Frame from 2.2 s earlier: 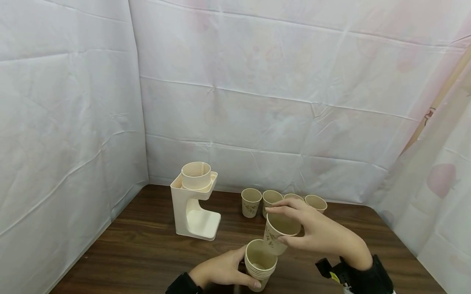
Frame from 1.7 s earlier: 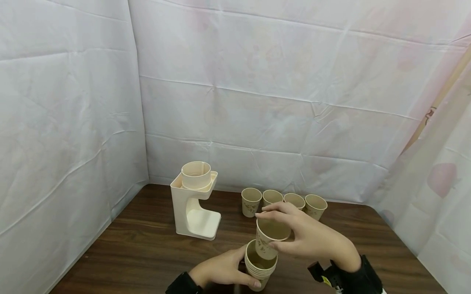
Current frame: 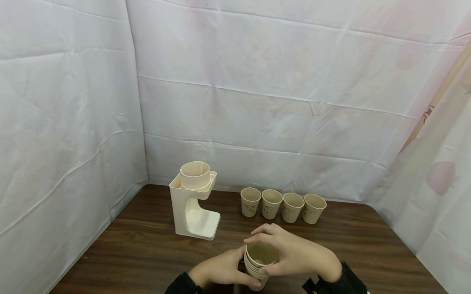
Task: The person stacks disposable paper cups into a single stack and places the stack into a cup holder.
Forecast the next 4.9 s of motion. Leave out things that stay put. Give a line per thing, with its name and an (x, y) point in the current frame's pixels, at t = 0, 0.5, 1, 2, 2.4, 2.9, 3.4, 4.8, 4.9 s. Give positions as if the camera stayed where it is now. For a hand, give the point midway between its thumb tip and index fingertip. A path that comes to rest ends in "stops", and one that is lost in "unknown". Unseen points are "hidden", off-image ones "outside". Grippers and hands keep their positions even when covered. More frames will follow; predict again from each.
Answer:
right hand: (252, 260) (252, 262) (251, 263) (260, 261) (272, 253) (284, 238) (299, 220) (310, 204) (310, 203)

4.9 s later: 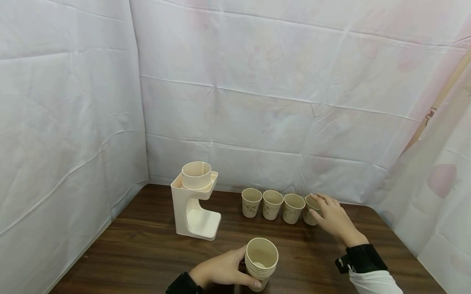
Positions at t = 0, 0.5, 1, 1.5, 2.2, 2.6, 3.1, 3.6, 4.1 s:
right hand: (311, 204) (310, 202) (307, 201) (307, 202) (309, 203) (310, 202) (310, 203) (310, 209) (305, 213)

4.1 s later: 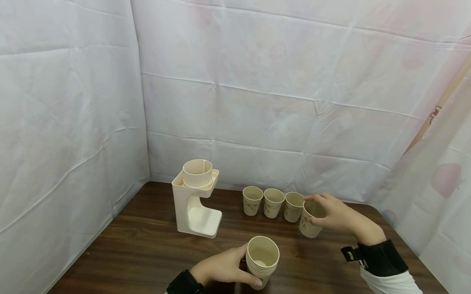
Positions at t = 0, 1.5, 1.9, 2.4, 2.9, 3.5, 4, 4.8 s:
beige printed paper cup: (313, 219) (280, 231) (270, 236) (268, 241) (265, 249) stops
right hand: (307, 212) (274, 225) (263, 233) (261, 238) (254, 254) (253, 260) (253, 261) (256, 254)

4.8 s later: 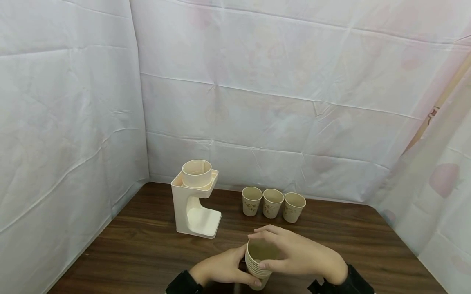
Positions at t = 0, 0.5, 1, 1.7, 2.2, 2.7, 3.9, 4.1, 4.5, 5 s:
right hand: (255, 255) (266, 245) (279, 231) (289, 214) (291, 206) (290, 203) stops

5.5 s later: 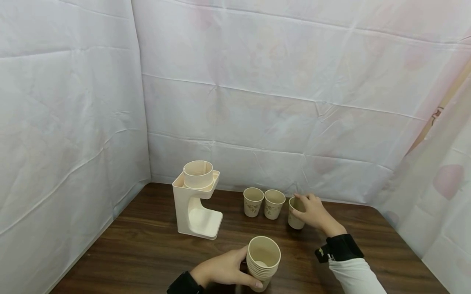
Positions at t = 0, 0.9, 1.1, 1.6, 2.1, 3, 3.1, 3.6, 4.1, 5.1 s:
beige printed paper cup: (297, 213) (296, 213) (296, 213) (291, 220) (282, 229) (268, 242) (267, 242) (266, 247) (264, 249) (264, 252)
right hand: (293, 203) (292, 203) (291, 203) (286, 211) (278, 220) (263, 235) (262, 237) (258, 245) (256, 252) (254, 260)

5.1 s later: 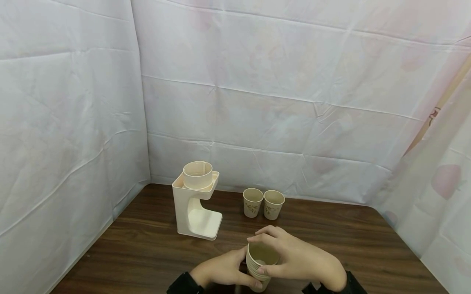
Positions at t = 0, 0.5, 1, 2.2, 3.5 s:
right hand: (253, 259) (256, 253) (264, 241) (274, 204) (269, 198)

